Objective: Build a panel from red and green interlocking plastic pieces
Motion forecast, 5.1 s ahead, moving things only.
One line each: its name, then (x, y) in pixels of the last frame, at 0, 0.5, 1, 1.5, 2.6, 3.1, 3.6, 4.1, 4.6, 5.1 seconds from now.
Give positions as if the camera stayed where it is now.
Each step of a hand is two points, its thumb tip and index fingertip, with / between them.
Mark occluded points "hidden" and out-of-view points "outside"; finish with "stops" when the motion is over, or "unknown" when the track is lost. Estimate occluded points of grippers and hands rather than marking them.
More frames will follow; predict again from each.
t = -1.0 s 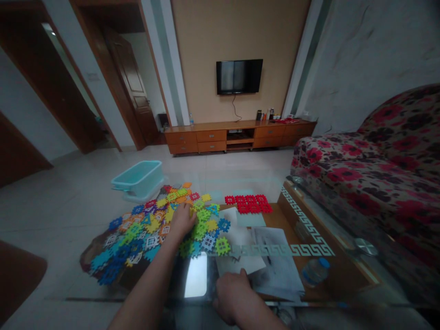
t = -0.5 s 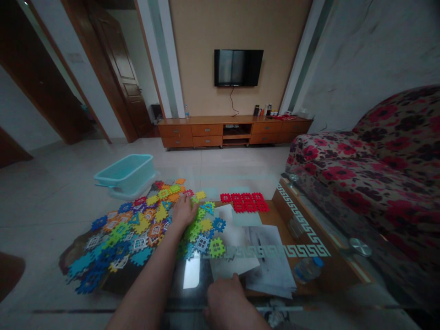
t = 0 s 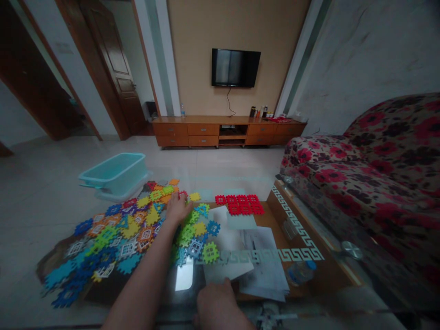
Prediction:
red interlocking plastic piece: (183, 195) (184, 195) (185, 193) (187, 183) (224, 219) (223, 217) (218, 219) (218, 219) (220, 220) (218, 224)
red interlocking plastic piece: (130, 204) (130, 204) (130, 204) (130, 204) (130, 204) (130, 204) (130, 204) (132, 205) (146, 203) (191, 227)
left hand: (191, 201)/(186, 199) (190, 202)/(188, 198) (191, 203)/(189, 195) (192, 204)/(194, 187) (190, 222)/(190, 204) (146, 208)/(134, 201) (145, 212)/(135, 210) (144, 212)/(137, 209) (147, 208)/(151, 205) (193, 227)/(193, 225)
right hand: (197, 320)/(199, 306) (198, 322)/(200, 312) (198, 320)/(200, 310) (206, 245)/(207, 250) (227, 218)/(227, 215) (228, 219)/(227, 215) (224, 220)/(224, 216) (225, 219)/(223, 217) (223, 221)/(222, 218) (222, 224)/(223, 222)

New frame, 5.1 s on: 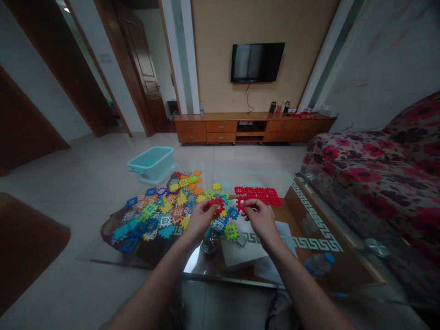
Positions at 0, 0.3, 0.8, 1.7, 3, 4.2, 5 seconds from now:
red interlocking plastic piece: (218, 204) (222, 203) (225, 201) (232, 201) (231, 205) (230, 199) (230, 198)
left hand: (220, 205)/(219, 204) (228, 205)/(220, 205) (223, 200)/(217, 201) (230, 203)/(226, 197) (231, 219)/(236, 204) (229, 205)/(224, 194) (227, 203)/(223, 195)
right hand: (244, 206)/(245, 205) (241, 206)/(244, 206) (240, 205)/(243, 199) (240, 203)/(243, 198) (230, 213)/(229, 209) (242, 202)/(238, 196) (239, 206)/(239, 200)

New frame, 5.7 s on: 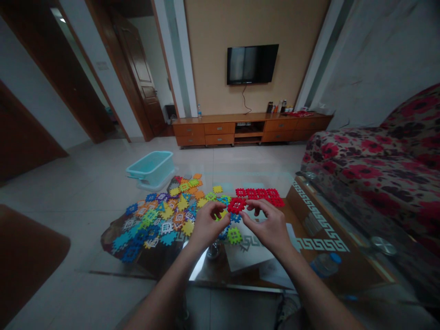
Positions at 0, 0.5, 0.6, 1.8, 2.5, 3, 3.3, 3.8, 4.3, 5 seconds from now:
red interlocking plastic piece: (235, 206) (235, 207) (235, 207) (235, 206) (235, 208) (235, 210) (235, 211) (234, 207) (238, 199) (243, 201)
left hand: (229, 214)/(227, 209) (229, 213)/(229, 213) (230, 213)/(229, 213) (232, 210)/(228, 208) (234, 213)/(230, 208) (235, 218)/(231, 213) (234, 220)/(232, 215) (230, 214)/(229, 210) (234, 205)/(234, 202) (240, 206)/(238, 204)
right hand: (244, 212)/(246, 206) (243, 213)/(246, 206) (243, 213)/(246, 206) (244, 212)/(245, 206) (245, 212)/(246, 206) (245, 214)/(244, 208) (245, 215)/(244, 208) (246, 211)/(247, 211) (239, 266)/(242, 258) (242, 265)/(243, 258)

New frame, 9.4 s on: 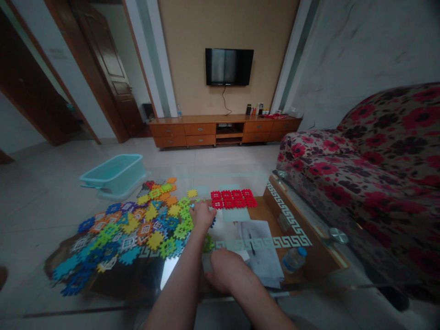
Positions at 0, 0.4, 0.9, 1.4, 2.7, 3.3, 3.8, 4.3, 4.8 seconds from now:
left hand: (214, 209)/(213, 206) (214, 209)/(213, 206) (214, 209)/(212, 205) (214, 209)/(211, 205) (180, 241)/(180, 223) (195, 247)/(199, 225) (193, 239)/(195, 225) (195, 232)/(197, 216) (194, 227)/(200, 221)
right hand: (209, 276)/(213, 267) (210, 275)/(212, 267) (209, 275)/(212, 266) (210, 275)/(212, 266) (210, 240)/(208, 227) (206, 245)/(202, 230) (206, 244)/(203, 231) (212, 236)/(209, 221) (214, 227)/(209, 220)

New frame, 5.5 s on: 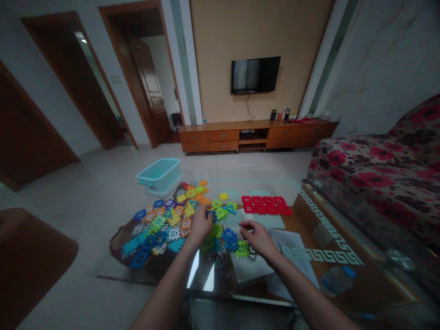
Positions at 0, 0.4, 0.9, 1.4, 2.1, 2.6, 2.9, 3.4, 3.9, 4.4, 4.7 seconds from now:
green interlocking plastic piece: (242, 248) (242, 249) (243, 250) (241, 246) (246, 251) (246, 221) (245, 221) (245, 219) (243, 223) (239, 224) (240, 225)
green interlocking plastic piece: hidden (215, 230) (215, 230) (217, 231) (218, 230) (227, 222) (232, 224) (233, 222) (239, 223) stops
yellow interlocking plastic piece: (209, 212) (189, 206) hidden hidden hidden hidden hidden hidden hidden hidden hidden
left hand: (210, 215)/(212, 209) (187, 217)/(191, 213) (193, 219)/(196, 212) (214, 236)/(217, 225) (215, 234)/(218, 221) (225, 215)/(226, 212) (226, 218)/(232, 214) (225, 216)/(232, 212) (238, 221)/(238, 215) (241, 225)/(237, 221) (242, 226)/(240, 223)
right hand: (242, 229)/(239, 226) (244, 262)/(240, 241) (246, 260)/(245, 243) (246, 254)/(242, 239) (249, 250)/(243, 244) (247, 220)/(247, 214) (248, 218)/(247, 211) (248, 218)/(248, 212) (246, 221)/(245, 215) (240, 236)/(238, 212) (243, 236)/(237, 214)

